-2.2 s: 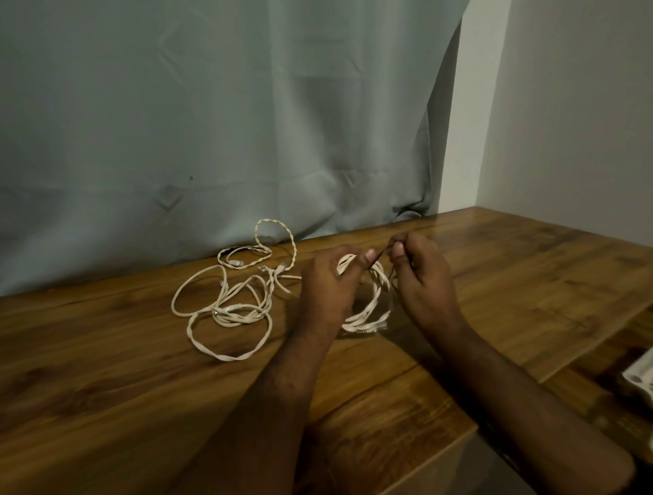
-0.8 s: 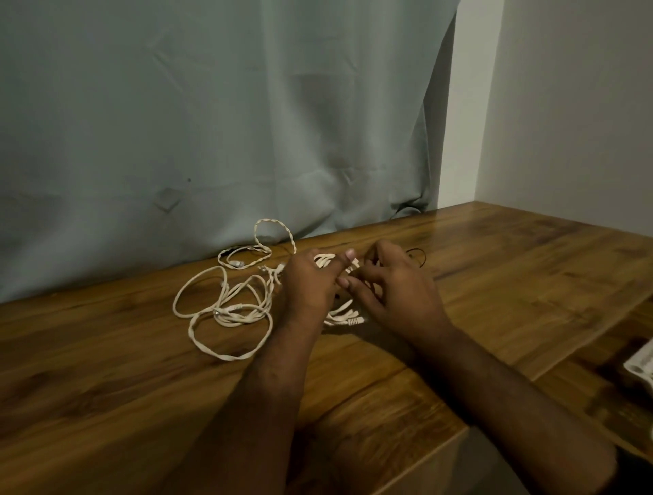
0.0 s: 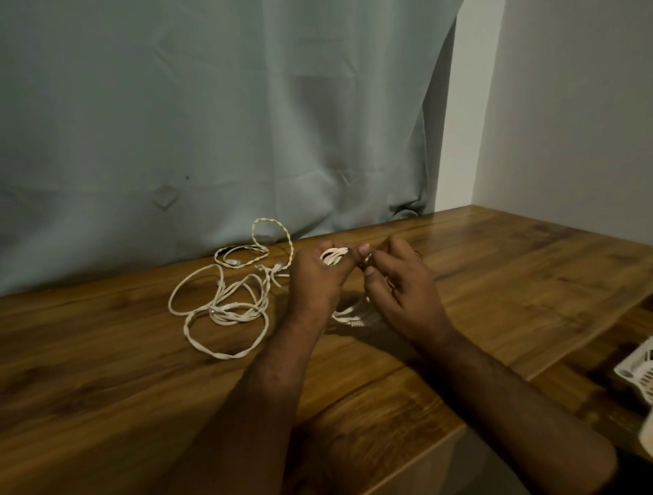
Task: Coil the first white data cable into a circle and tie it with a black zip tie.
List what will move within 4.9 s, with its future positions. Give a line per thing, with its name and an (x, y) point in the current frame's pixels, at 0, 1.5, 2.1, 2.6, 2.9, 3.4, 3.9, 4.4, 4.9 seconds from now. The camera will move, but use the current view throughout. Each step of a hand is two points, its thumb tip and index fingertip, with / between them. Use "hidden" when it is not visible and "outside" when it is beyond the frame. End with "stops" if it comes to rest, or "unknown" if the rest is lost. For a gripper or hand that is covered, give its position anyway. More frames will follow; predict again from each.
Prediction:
white twisted data cable: (347, 291) (381, 311) (378, 302) (346, 298) (346, 299) (347, 301) (358, 296) (368, 302) (356, 304)
black zip tie: (367, 259) hidden (400, 247) (351, 254) (353, 255) (352, 250) (361, 245) (375, 250) (363, 249)
left hand: (367, 247)/(359, 255) (399, 269)/(398, 270) (388, 257)/(381, 269) (348, 248)/(352, 246) (351, 246)/(353, 244) (350, 249)/(352, 247) (353, 249)/(353, 246) (368, 256)/(369, 255) (353, 262)/(354, 265)
right hand: (369, 264)/(368, 277) (359, 264)/(343, 269) (404, 237)/(393, 239) (352, 278)/(346, 266) (352, 278)/(346, 269) (351, 283)/(345, 271) (374, 252)/(383, 223) (385, 245)/(381, 247) (364, 247)/(356, 242)

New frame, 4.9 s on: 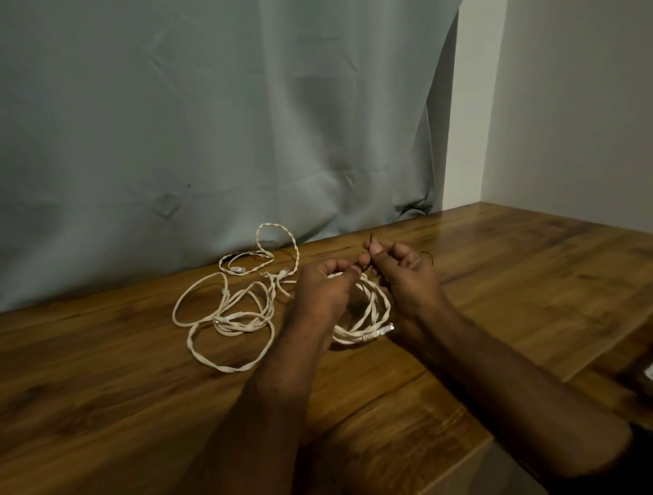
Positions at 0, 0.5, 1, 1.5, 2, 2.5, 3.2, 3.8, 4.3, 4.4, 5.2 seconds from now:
white twisted data cable: (364, 310) (351, 308) (353, 309) (354, 309) (357, 311) (361, 309) (363, 324) (348, 320) (345, 326) (345, 323) (350, 328)
black zip tie: (369, 252) (346, 262) (350, 264) (353, 264) (360, 265) (374, 262) (375, 280) (362, 283) (364, 289) (363, 286) (367, 272)
left hand: (360, 266)/(361, 270) (343, 263)/(345, 258) (344, 265)/(352, 260) (345, 266)/(356, 260) (356, 266)/(364, 262) (366, 263)/(373, 259) (365, 285)/(375, 283) (352, 279)/(362, 278) (353, 284)/(363, 284) (353, 282)/(361, 282) (370, 285)/(367, 282)
right hand: (371, 250)/(362, 246) (366, 264)/(357, 272) (361, 265)/(353, 274) (362, 265)/(353, 274) (368, 264)/(361, 256) (380, 241)/(374, 252) (392, 242)/(369, 255) (366, 269)/(361, 269) (364, 271)/(360, 282) (365, 270)/(360, 280) (365, 268)/(364, 275)

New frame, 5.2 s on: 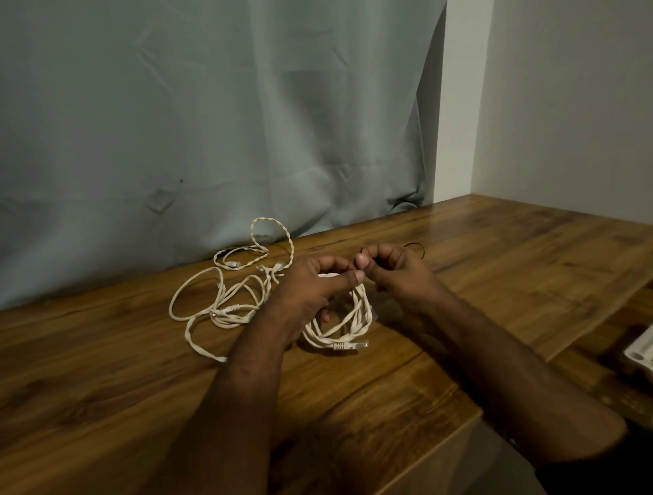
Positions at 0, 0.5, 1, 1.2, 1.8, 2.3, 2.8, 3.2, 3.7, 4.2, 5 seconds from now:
white twisted data cable: (344, 316) (354, 317) (377, 311) (374, 313) (375, 314) (383, 313) (379, 313) (355, 303) (350, 298) (356, 299) (346, 295)
black zip tie: (360, 262) (372, 259) (388, 261) (387, 262) (389, 261) (394, 257) (391, 260) (357, 260) (345, 259) (361, 260) (341, 256)
left hand: (363, 274)/(360, 272) (372, 273)/(373, 270) (374, 273)/(390, 267) (373, 277)/(391, 273) (375, 268)/(385, 283) (380, 271)/(386, 283) (374, 271)/(385, 286) (343, 258)/(351, 267) (335, 251)/(341, 257) (350, 258)/(359, 266) (339, 263)/(342, 249)
right hand: (358, 259)/(357, 266) (372, 239)/(373, 251) (392, 233)/(387, 243) (389, 237)/(385, 244) (396, 235)/(393, 243) (407, 232)/(399, 237) (400, 234)/(395, 241) (361, 249)/(361, 254) (351, 262)/(349, 261) (367, 246)/(359, 242) (359, 257)/(362, 265)

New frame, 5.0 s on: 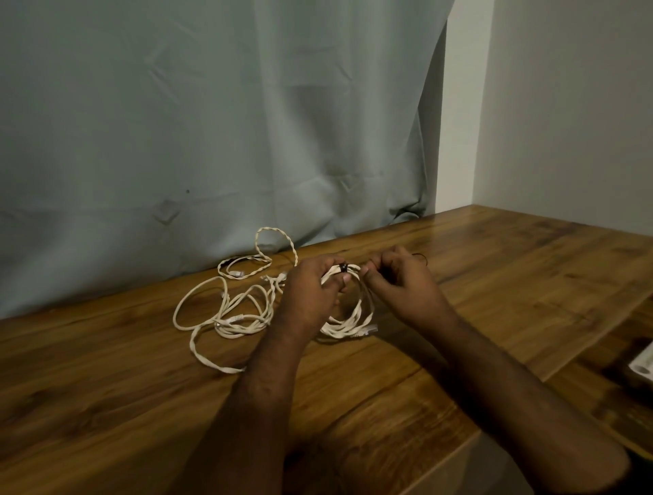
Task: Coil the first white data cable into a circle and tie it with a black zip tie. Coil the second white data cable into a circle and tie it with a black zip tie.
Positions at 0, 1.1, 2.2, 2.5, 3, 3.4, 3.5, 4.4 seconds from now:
white twisted data cable: (350, 306) (360, 312) (359, 304) (365, 291) (445, 280) (482, 273) (481, 274) (482, 281)
black zip tie: (345, 267) (354, 272) (348, 269) (354, 262) (445, 256) (501, 269) hidden hidden
smooth white data cable: (238, 310) (238, 310) (238, 310) (238, 310) (238, 310) (238, 310) (238, 310) (211, 310)
left hand: (343, 274)/(346, 260) (360, 278)/(362, 270) (354, 274)/(353, 265) (362, 273)/(352, 262) (409, 303)/(392, 275) (397, 312)/(386, 284) (396, 312)/(385, 286) (274, 314)/(279, 290)
right hand: (363, 268)/(366, 276) (362, 273)/(363, 265) (373, 255)/(366, 261) (372, 267)/(373, 280) (459, 262)/(455, 280) (476, 266)/(514, 279) (472, 268)/(513, 277) (302, 315)/(309, 291)

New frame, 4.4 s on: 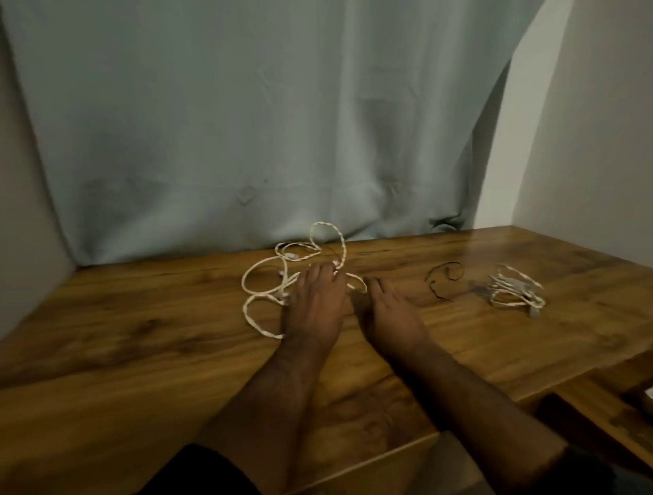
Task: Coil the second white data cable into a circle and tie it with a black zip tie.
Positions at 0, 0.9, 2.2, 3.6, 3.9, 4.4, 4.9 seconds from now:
smooth white data cable: (281, 281) (335, 275) (323, 314) (352, 247) (294, 234) (343, 262) (313, 246)
left hand: (335, 291)/(340, 273) (339, 288)/(337, 253) (345, 298)/(348, 279) (347, 248)/(364, 262) (289, 222)/(304, 236) (340, 259)/(342, 268) (321, 245)/(322, 235)
right hand: (358, 296)/(363, 278) (357, 284)/(346, 281) (343, 312)/(341, 313) (378, 263)/(343, 255) (343, 300)/(337, 281) (398, 266)/(400, 257) (389, 259)/(361, 263)

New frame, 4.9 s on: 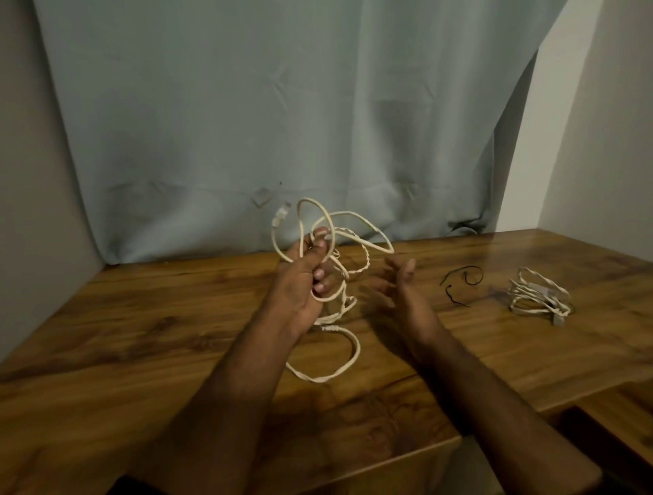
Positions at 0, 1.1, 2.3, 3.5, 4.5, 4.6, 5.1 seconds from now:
smooth white data cable: (321, 248) (279, 239) (361, 253) (461, 367) (445, 343) (440, 337) (409, 295)
left hand: (329, 247)/(329, 237) (279, 231)/(288, 237) (359, 258)/(366, 247) (449, 309)/(462, 310) (451, 259)/(461, 286) (435, 257)/(444, 279) (387, 224)/(395, 245)
right hand: (397, 262)/(370, 265) (313, 320)/(315, 297) (423, 282)/(417, 259) (450, 308)/(466, 270) (467, 240)/(469, 266) (486, 235)/(456, 267) (425, 342)/(451, 366)

